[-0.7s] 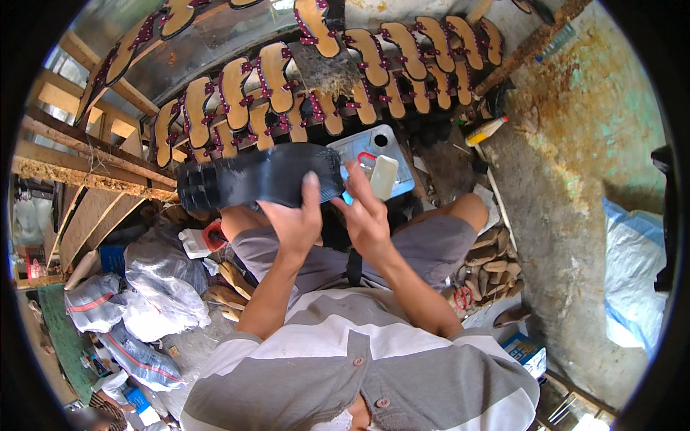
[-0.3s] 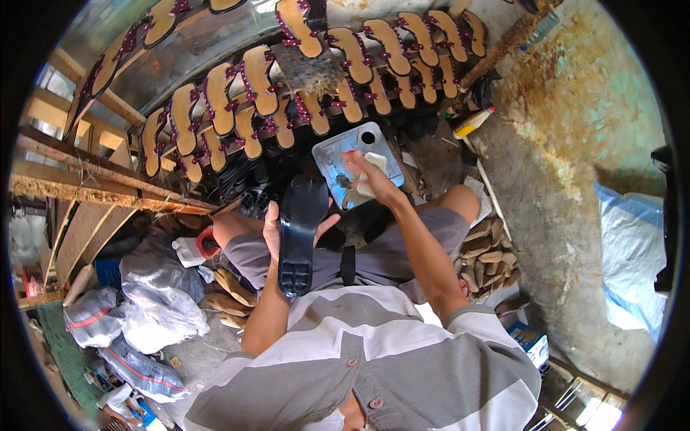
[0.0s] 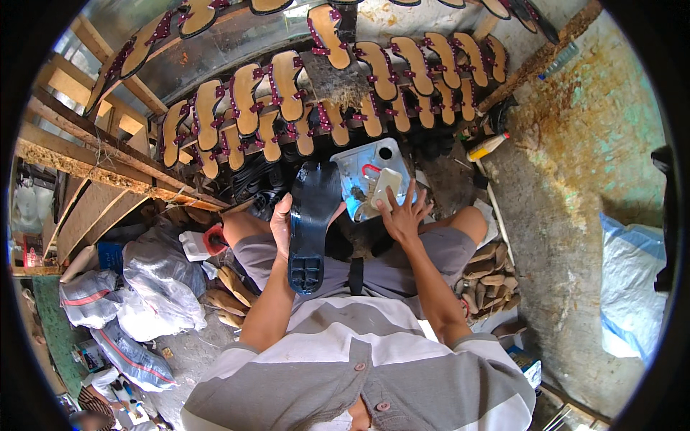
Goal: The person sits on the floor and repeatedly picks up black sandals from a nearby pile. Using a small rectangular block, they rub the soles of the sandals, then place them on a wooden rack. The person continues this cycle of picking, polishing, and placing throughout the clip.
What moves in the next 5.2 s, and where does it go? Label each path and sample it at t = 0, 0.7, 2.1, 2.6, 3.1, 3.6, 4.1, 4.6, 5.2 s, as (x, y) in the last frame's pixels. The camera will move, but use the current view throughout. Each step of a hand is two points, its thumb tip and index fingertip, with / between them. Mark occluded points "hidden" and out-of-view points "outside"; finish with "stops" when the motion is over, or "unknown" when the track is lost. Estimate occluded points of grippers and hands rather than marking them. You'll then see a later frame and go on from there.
black rubber sandal sole: (312, 226) (333, 227) (329, 200) (301, 207) (331, 230) (322, 229) (318, 215) (293, 194) (395, 155)
left hand: (286, 194)/(318, 177) (294, 196)/(323, 189) (297, 154)/(335, 145) (274, 174)/(291, 158) (313, 193)/(330, 172) (306, 185)/(325, 169) (296, 180)/(313, 163) (261, 169)/(280, 153) (267, 186)/(278, 138)
right hand: (379, 204)/(388, 196) (384, 164)/(360, 157) (348, 278)/(323, 236) (372, 184)/(384, 181) (395, 175)/(371, 168) (343, 215)/(337, 191) (329, 200)/(322, 178) (317, 256)/(305, 223) (433, 214)/(481, 172)

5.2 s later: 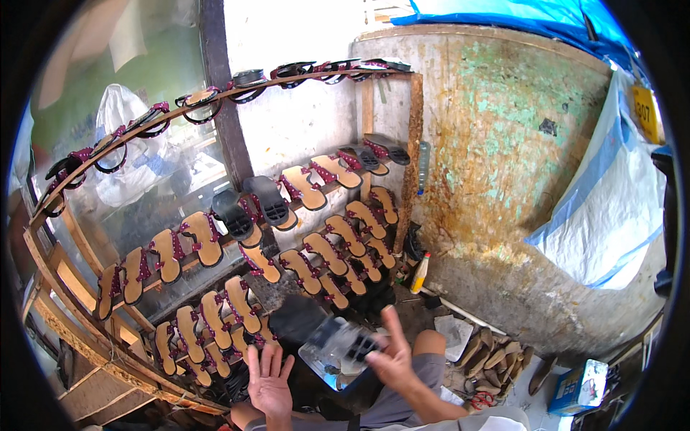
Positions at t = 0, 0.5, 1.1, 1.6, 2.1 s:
black rubber sandal sole: (323, 334) (412, 217) (286, 361) (254, 351) (169, 335)
left hand: (251, 378)/(248, 347) (242, 405)/(247, 396) (312, 373)/(294, 353) (283, 368)/(268, 350) (194, 353)/(179, 330)
right hand: (367, 357)/(389, 311) (445, 275)/(465, 226) (339, 379)/(343, 337) (382, 339)/(387, 320) (440, 316)/(419, 313)

